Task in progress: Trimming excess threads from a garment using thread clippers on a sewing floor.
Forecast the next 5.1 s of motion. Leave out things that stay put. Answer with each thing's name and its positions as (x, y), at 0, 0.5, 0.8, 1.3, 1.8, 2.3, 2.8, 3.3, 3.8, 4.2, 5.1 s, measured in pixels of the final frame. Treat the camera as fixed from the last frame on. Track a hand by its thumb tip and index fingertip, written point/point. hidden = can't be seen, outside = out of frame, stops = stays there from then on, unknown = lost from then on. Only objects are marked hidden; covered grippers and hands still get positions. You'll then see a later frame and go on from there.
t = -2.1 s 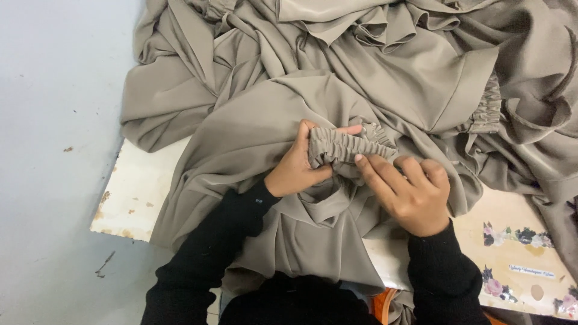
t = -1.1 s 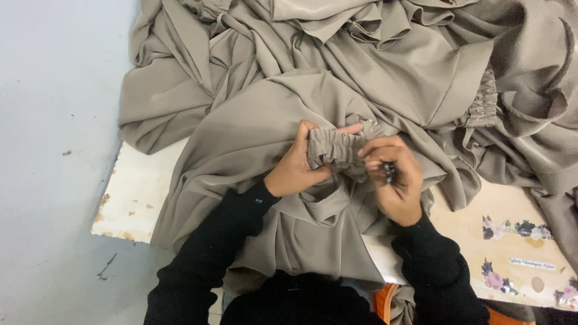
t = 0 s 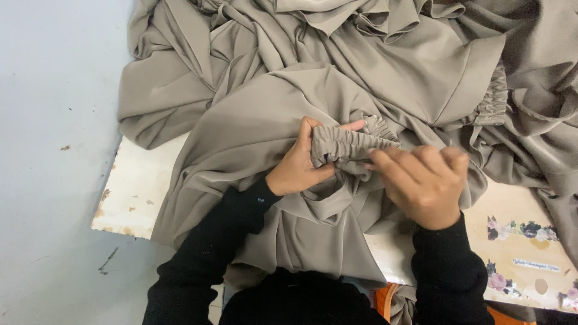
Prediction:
teal-handled thread clippers: (366, 162) (456, 166) (392, 174) (442, 144) (377, 150) (373, 149) (374, 147) (361, 169) (351, 177) (360, 154) (401, 112)
taupe garment with elastic waistband: (294, 181) (295, 183) (298, 185) (296, 185) (295, 185) (300, 185) (301, 185) (300, 186) (295, 184) (283, 183) (293, 207)
left hand: (338, 161)/(329, 137) (322, 157)/(307, 134) (326, 161)/(318, 131) (337, 173)/(315, 150) (332, 152)/(321, 139) (335, 158)/(330, 136) (333, 164)/(327, 138) (338, 173)/(335, 135) (255, 98)/(297, 91) (248, 92)/(192, 78) (333, 141)/(341, 126)
right hand: (383, 160)/(377, 152) (426, 148)/(420, 156) (369, 156)/(369, 153) (415, 125)/(417, 123) (366, 153)/(374, 137) (366, 155)/(371, 143) (366, 151)/(374, 141) (353, 170)/(361, 150) (327, 177)/(332, 149) (335, 144)/(333, 143) (361, 110)/(372, 119)

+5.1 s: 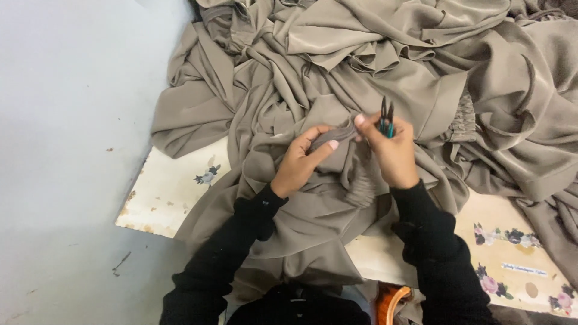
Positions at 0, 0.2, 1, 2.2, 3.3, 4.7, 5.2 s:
teal-handled thread clippers: (386, 121) (383, 155) (371, 145) (369, 186) (380, 183) (352, 168) (350, 172)
taupe garment with elastic waistband: (300, 199) (300, 200) (299, 192) (301, 186) stops
left hand: (333, 140)/(339, 131) (344, 145)/(347, 141) (330, 149)/(338, 148) (328, 161)/(330, 168) (337, 179)/(327, 172) (315, 155)/(313, 172) (318, 158)/(319, 172)
right hand: (354, 120)/(364, 127) (353, 144)/(358, 132) (361, 149)/(371, 140) (363, 168)/(355, 165) (384, 156)/(375, 159) (343, 169)/(350, 164) (339, 171)/(347, 167)

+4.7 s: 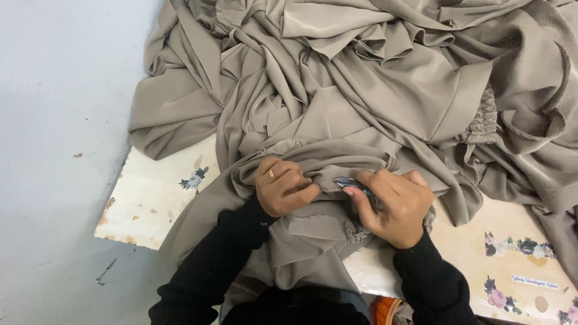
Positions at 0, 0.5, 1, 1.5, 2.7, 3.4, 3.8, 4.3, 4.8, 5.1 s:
teal-handled thread clippers: (357, 187) (354, 191) (356, 190) (362, 194) (397, 200) (382, 192) (371, 197) (372, 201) (375, 197) (358, 218)
left hand: (313, 173)/(312, 190) (318, 177)/(318, 191) (316, 177)/(317, 193) (325, 180)/(318, 190) (326, 183)/(313, 195) (326, 185)/(316, 192) (327, 182)/(320, 196) (323, 187)/(316, 197) (316, 181)/(310, 190) (315, 187)/(313, 199)
right hand: (346, 188)/(355, 180) (342, 190)/(351, 184) (342, 190)/(352, 183) (344, 193)/(352, 179) (365, 206)/(371, 188) (363, 206)/(379, 187) (347, 197)/(364, 195) (347, 208)/(357, 188) (370, 193)/(371, 180) (343, 205)/(337, 194)

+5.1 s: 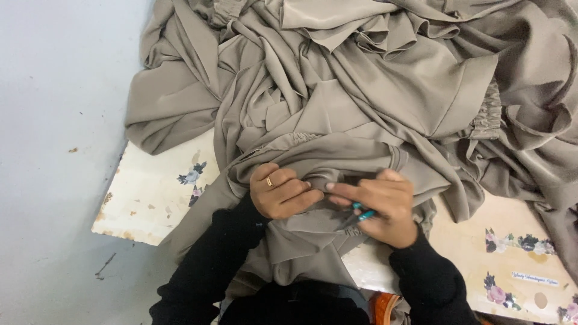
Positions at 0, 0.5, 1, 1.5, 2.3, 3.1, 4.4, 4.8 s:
teal-handled thread clippers: (358, 215) (363, 190) (364, 192) (386, 177) (362, 173) (472, 178) (363, 178) (354, 179)
left hand: (314, 184)/(312, 195) (314, 193)/(305, 199) (316, 183)/(308, 190) (330, 184)/(326, 156) (319, 168)/(316, 132) (328, 173)/(330, 141) (331, 171)/(319, 142) (335, 182)/(326, 157)
right hand: (342, 201)/(336, 191) (342, 189)/(351, 182) (339, 198)/(358, 183) (375, 170)/(371, 156) (354, 174)/(359, 164) (441, 165)/(433, 169) (351, 182)/(367, 175) (342, 179)/(354, 177)

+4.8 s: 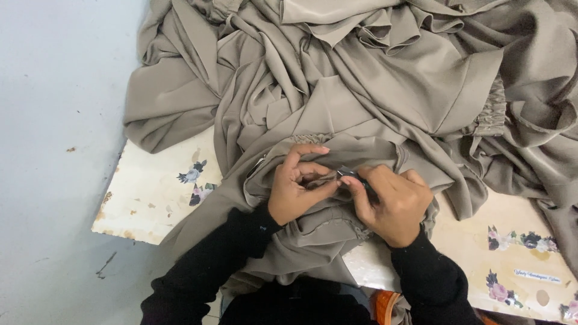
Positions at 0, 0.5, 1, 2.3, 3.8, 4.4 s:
teal-handled thread clippers: (356, 178) (350, 182) (362, 199) (395, 191) (369, 198) (392, 189)
left hand: (336, 181)/(327, 156) (333, 180)/(323, 151) (336, 179)/(320, 144) (325, 169)/(305, 140) (330, 180)/(327, 181) (307, 174)/(300, 178)
right hand: (343, 178)/(356, 175) (339, 183)/(357, 178) (354, 183)/(355, 177) (380, 176)/(384, 178) (357, 183)/(358, 170) (401, 169)/(391, 169)

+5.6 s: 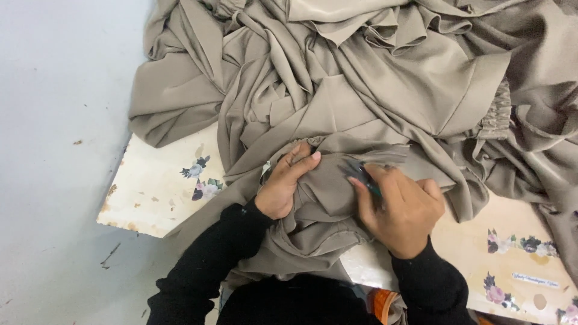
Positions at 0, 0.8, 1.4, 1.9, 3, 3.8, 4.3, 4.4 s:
teal-handled thread clippers: (365, 179) (354, 183) (357, 183) (354, 180) (482, 157) (455, 203) (431, 184) (427, 182)
left hand: (320, 154)/(302, 166) (309, 163)/(318, 144) (314, 164)/(321, 132) (314, 163)/(319, 131) (323, 174)/(333, 145) (318, 170)/(323, 139) (319, 173)/(324, 139) (324, 177)/(331, 142)
right hand: (357, 177)/(367, 169) (346, 183)/(355, 177) (348, 181)/(356, 175) (347, 181)/(355, 174) (451, 138)/(440, 144) (430, 184)/(437, 184) (415, 171)/(423, 175) (410, 170)/(422, 173)

